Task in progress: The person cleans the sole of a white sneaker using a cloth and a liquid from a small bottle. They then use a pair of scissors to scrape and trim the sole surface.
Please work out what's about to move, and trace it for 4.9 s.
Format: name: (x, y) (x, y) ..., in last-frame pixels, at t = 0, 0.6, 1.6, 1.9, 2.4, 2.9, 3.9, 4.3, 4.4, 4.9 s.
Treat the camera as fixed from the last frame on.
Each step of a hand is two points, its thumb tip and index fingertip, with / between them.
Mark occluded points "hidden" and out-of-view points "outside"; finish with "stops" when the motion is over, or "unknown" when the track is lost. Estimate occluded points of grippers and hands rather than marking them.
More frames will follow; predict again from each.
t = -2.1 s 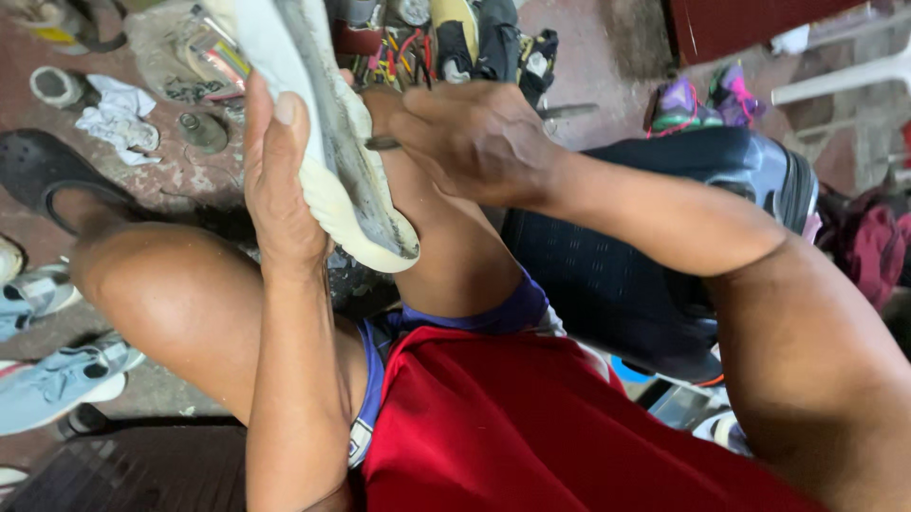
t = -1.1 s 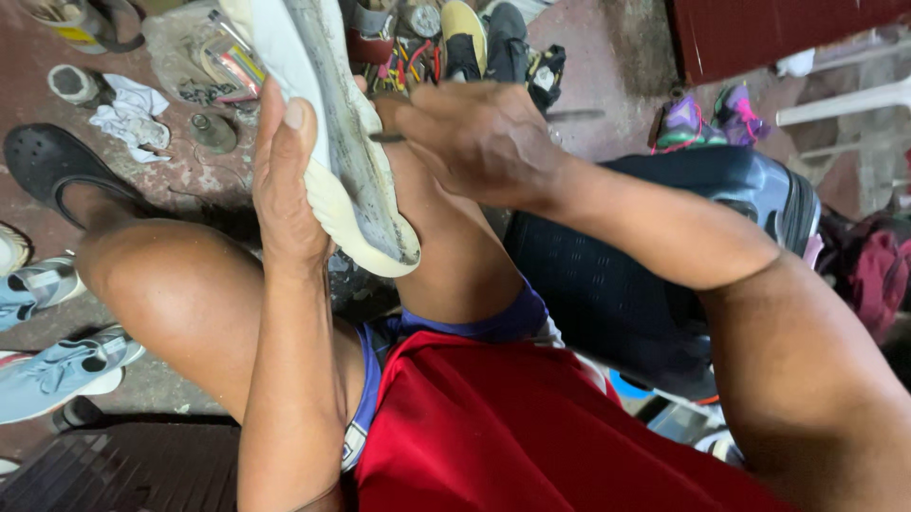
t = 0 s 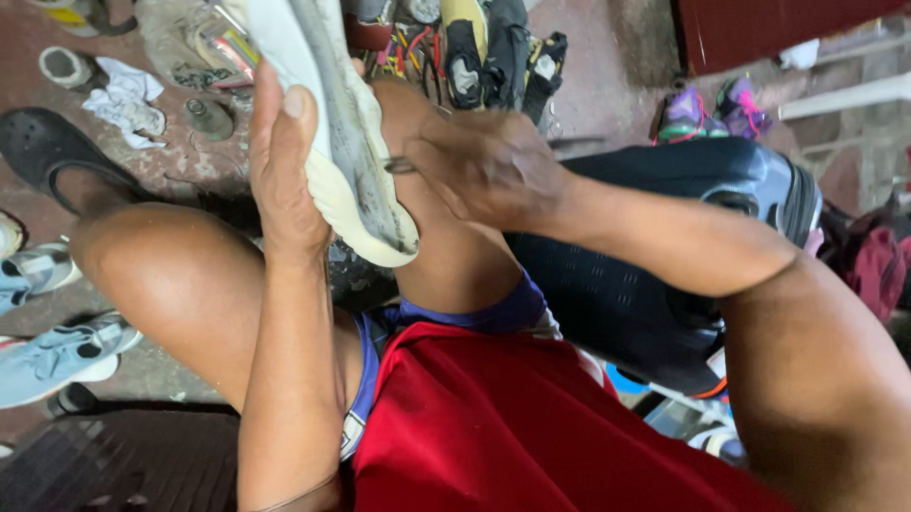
white sneaker sole: (333, 122) (317, 99) (334, 108) (342, 114) (333, 112) (325, 111) (332, 105) (329, 102) stops
metal scissors: (491, 152) (505, 119) (497, 145) (494, 152) (496, 145) (494, 155) (490, 129) (497, 127) stops
left hand: (293, 100)/(305, 40) (303, 112)/(300, 42) (328, 107)/(308, 34) (335, 108)/(307, 28) (340, 114)/(311, 28) (328, 117)/(291, 28) (319, 94)/(324, 23) (301, 94)/(337, 44) (293, 95)/(339, 46) (282, 106)/(336, 46)
right hand: (423, 163)/(418, 147) (430, 136)/(434, 116) (427, 164)/(423, 138) (430, 166)/(431, 147) (434, 173)/(431, 158) (431, 183)/(433, 166) (427, 154)/(427, 145) (421, 144)/(430, 132) stops

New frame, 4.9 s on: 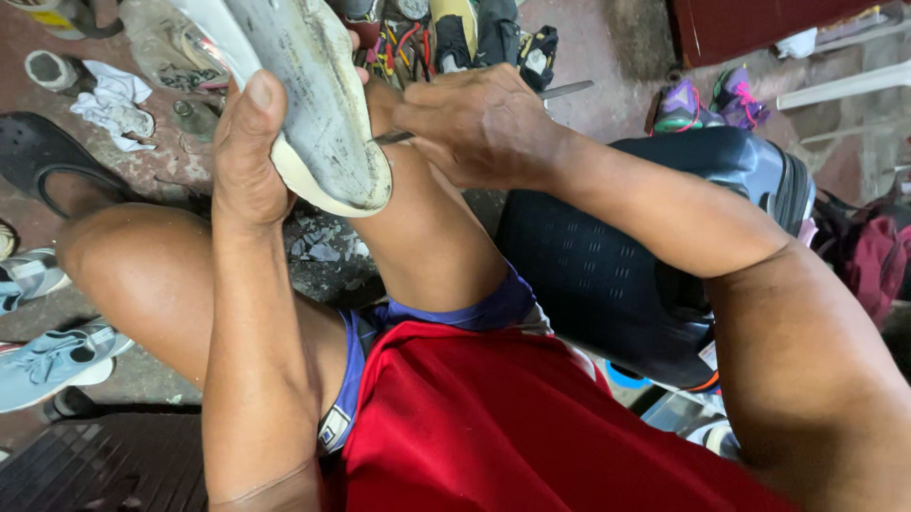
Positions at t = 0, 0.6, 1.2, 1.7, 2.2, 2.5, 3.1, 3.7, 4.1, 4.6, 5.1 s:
white sneaker sole: (302, 88) (325, 90) (339, 89) (331, 95) (339, 100) (352, 106) (352, 119) stops
metal scissors: (481, 111) (488, 125) (492, 129) (485, 101) (487, 119) (492, 112) (482, 105) (480, 103) (487, 111) (487, 114) (479, 111)
left hand: (255, 93)/(313, 36) (314, 93)/(324, 27) (331, 89)/(333, 18) (310, 83)/(345, 40) (318, 89)/(340, 36) (329, 83)/(357, 43) (331, 92)/(373, 66) (338, 104)/(387, 80) (331, 98)/(379, 76) (337, 105)/(381, 79) (335, 112)/(381, 75)
right hand: (409, 136)/(410, 115) (420, 154)/(395, 138) (417, 156)/(404, 140) (415, 140)/(407, 125) (409, 145)/(387, 128) (416, 145)/(402, 136) (402, 164)/(402, 142) (413, 160)/(420, 139) (417, 164)/(412, 145) (415, 163)/(414, 147) (419, 154)/(415, 144)

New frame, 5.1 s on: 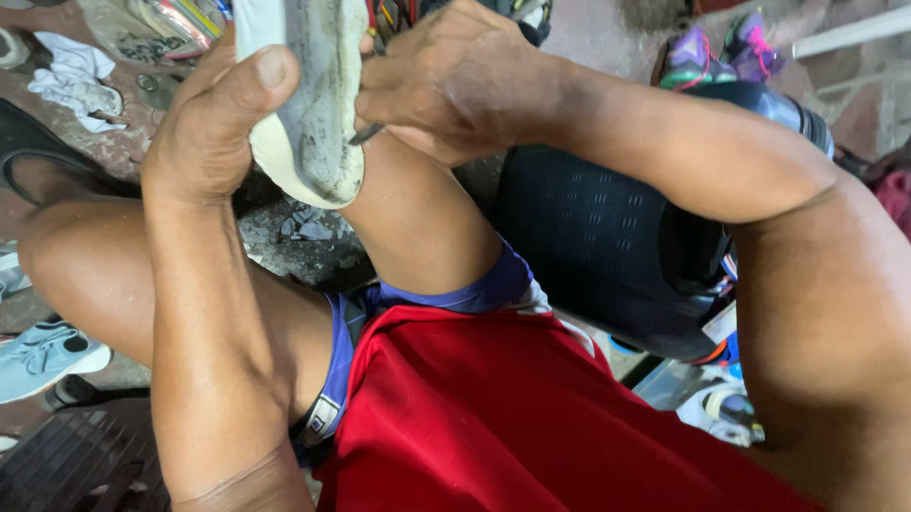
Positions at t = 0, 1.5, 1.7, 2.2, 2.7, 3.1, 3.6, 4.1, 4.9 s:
white sneaker sole: (310, 82) (298, 88) (302, 90) (298, 94) (293, 91) (290, 92) (291, 95) (287, 94) (263, 79)
metal scissors: (455, 68) (438, 56) (439, 58) (437, 54) (456, 65) (466, 58) (460, 70) (457, 57) (466, 116)
left hand: (275, 70)/(339, 27) (276, 74)/(325, 18) (272, 74)/(326, 16) (282, 84)/(317, 4) (276, 97)/(303, 9) (263, 95)/(297, 6) (287, 98)/(305, 11) (289, 109)/(300, 12) (296, 142)/(264, 4)
right hand: (391, 119)/(385, 108) (357, 140)/(376, 86) (359, 142)/(379, 87) (357, 135)/(380, 72) (368, 153)/(368, 76) (366, 129)/(363, 77) (357, 135)/(357, 62) (361, 135)/(367, 73) (391, 140)/(391, 120)

